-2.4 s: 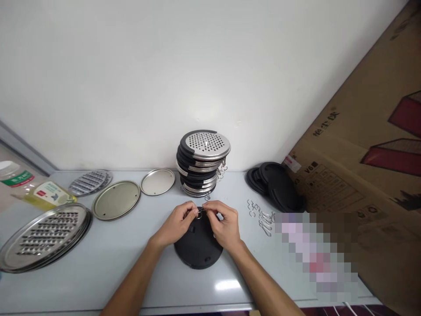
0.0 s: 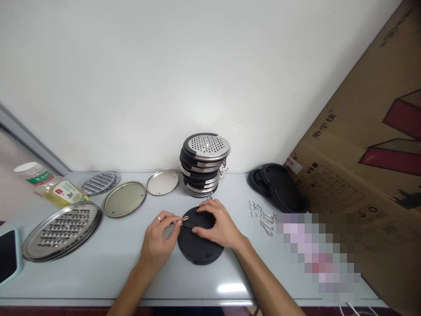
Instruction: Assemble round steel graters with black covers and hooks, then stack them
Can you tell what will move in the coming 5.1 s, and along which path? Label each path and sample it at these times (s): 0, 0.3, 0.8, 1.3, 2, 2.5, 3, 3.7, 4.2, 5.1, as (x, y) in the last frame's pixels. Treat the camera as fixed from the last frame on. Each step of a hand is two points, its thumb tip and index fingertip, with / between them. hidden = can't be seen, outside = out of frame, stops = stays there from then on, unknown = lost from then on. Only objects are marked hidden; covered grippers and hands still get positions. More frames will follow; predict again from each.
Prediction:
round steel grater with black cover: (201, 235) (199, 243) (198, 252) (198, 251) (198, 251) (198, 250) (197, 250) (196, 254) (195, 257) (195, 258)
small metal hook: (184, 219) (181, 226) (181, 225) (182, 222) hidden hidden hidden hidden hidden (179, 228)
left hand: (179, 221)/(183, 220) (177, 230)/(182, 224) (178, 231)/(184, 223) (176, 233)/(185, 219) (177, 235)/(187, 221) (177, 235)/(186, 221) (174, 234)/(185, 225) (170, 237)/(182, 226) (168, 241)/(178, 228) (178, 232)/(178, 234)
right hand: (194, 230)/(196, 213) (189, 246)/(194, 218) (187, 249)/(193, 220) (187, 248)/(193, 220) (186, 247)/(194, 220) (186, 247)/(194, 221) (183, 248)/(192, 220) (182, 243)/(190, 221) (172, 282)/(186, 219) (178, 241)/(178, 244)

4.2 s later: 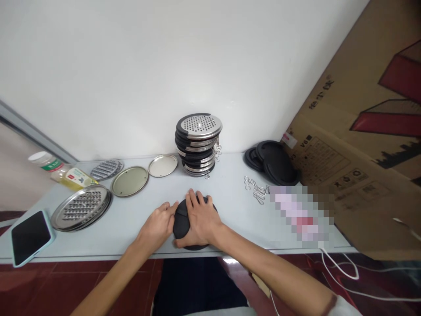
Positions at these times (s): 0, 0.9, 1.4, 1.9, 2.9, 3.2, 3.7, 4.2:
round steel grater with black cover: (195, 224) (193, 222) (193, 222) (192, 223) (201, 219) stops
small metal hook: hidden (178, 201) (177, 205) (179, 211) (197, 192) stops
left hand: (171, 213)/(179, 203) (177, 204)/(178, 206) (176, 208)/(178, 211) (175, 211)/(177, 208) (188, 204)/(192, 191) (189, 194)/(195, 192) (190, 195)/(193, 195) (189, 196)/(195, 197)
right hand: (176, 242)/(185, 195) (177, 211)/(178, 213) (180, 209)/(180, 218) (185, 212)/(184, 218) (205, 192)/(205, 198) (200, 193)/(196, 197) stops

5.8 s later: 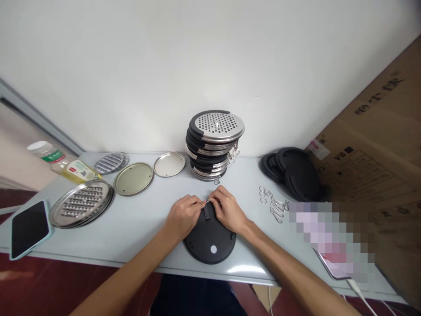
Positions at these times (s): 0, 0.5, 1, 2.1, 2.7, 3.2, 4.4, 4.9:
round steel grater with black cover: (209, 233) (210, 233) (211, 257) (220, 113) (217, 114) (220, 114) stops
small metal hook: (207, 201) (209, 198) (209, 210) (197, 142) (201, 141) (201, 139) stops
left hand: (201, 205)/(207, 206) (196, 212)/(200, 203) (182, 265)/(199, 252) (186, 225)/(189, 214) (198, 149)/(186, 132) (204, 150)/(191, 130) (181, 219)/(179, 198) (180, 220)/(181, 203)
right hand: (213, 198)/(208, 203) (218, 194)/(213, 188) (236, 303)/(222, 241) (230, 110)/(241, 124) (217, 118)/(242, 107) (218, 116)/(247, 108) (284, 177)/(296, 168) (241, 203)/(244, 188)

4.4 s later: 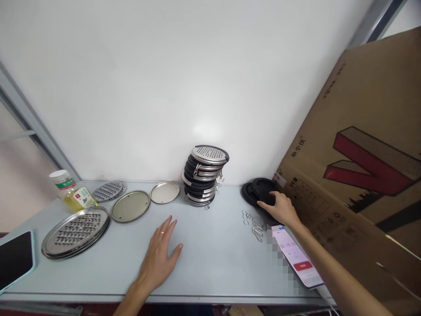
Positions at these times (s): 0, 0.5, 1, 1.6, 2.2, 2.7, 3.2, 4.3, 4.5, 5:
round greenish steel plate: (130, 206) (130, 206) (130, 206) (134, 211) (140, 204) (192, 241) (194, 244) stops
perforated steel grater disc: (109, 190) (109, 190) (109, 190) (109, 190) (109, 190) (109, 190) (111, 190) (123, 177) (140, 193) (188, 237)
left hand: (176, 242)/(176, 221) (176, 243)/(177, 226) (145, 232)/(138, 218) (143, 219)/(147, 220) (128, 210)/(132, 206) (185, 262)/(197, 269) (132, 189)/(124, 184) (133, 185)/(128, 183) (148, 206)/(147, 200) (185, 255)/(192, 253)
right hand: (259, 201)/(267, 194) (229, 224)/(230, 210) (208, 239)/(208, 229) (208, 238)/(208, 228) (208, 238)/(209, 227) (216, 228)/(213, 229) (212, 234)/(211, 234) (212, 234)/(211, 233) (212, 233)/(211, 233) (214, 228)/(213, 232)

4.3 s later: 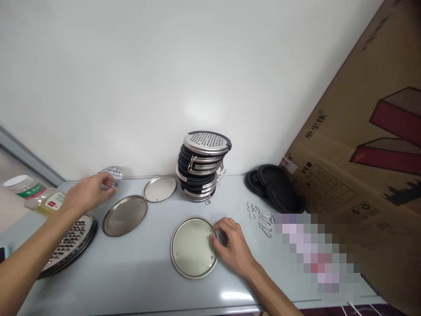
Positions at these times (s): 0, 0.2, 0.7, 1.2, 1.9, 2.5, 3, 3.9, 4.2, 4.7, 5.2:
round greenish steel plate: (195, 248) (194, 248) (194, 253) (195, 251) (194, 249) (195, 249) (198, 254) stops
perforated steel grater disc: (109, 176) (128, 195) (187, 246) (197, 250) (196, 249) (194, 249) (198, 254) stops
left hand: (117, 186)/(112, 184) (135, 212)/(134, 204) (184, 264)/(192, 261) (191, 268)/(202, 265) (180, 276)/(186, 246) (179, 265)/(183, 243) (179, 255)/(182, 230) (178, 264)/(196, 233) (180, 263)/(196, 240) (179, 258)/(193, 238) (180, 264)/(194, 233)
right hand: (214, 234)/(213, 234) (214, 234)/(213, 233) (216, 228)/(215, 233) (216, 229)/(215, 234) (209, 245)/(206, 232) (215, 239)/(202, 234) (208, 244)/(204, 232) (207, 248)/(204, 225) (205, 251)/(204, 226) (204, 254)/(203, 226) (203, 257)/(202, 231)

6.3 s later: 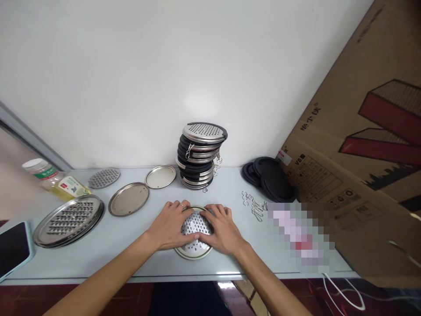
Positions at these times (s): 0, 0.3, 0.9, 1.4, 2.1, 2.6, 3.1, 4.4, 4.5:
left hand: (199, 235)/(197, 214) (198, 236)/(197, 215) (200, 229)/(197, 214) (200, 234)/(197, 216) (209, 236)/(200, 208) (208, 239)/(200, 209) (205, 242)/(200, 209) (195, 226)/(189, 199) (176, 212)/(170, 194)
right hand: (196, 236)/(199, 215) (196, 234)/(199, 215) (207, 215)/(203, 220) (207, 217)/(202, 219) (210, 216)/(203, 220) (209, 222)/(202, 222) stops

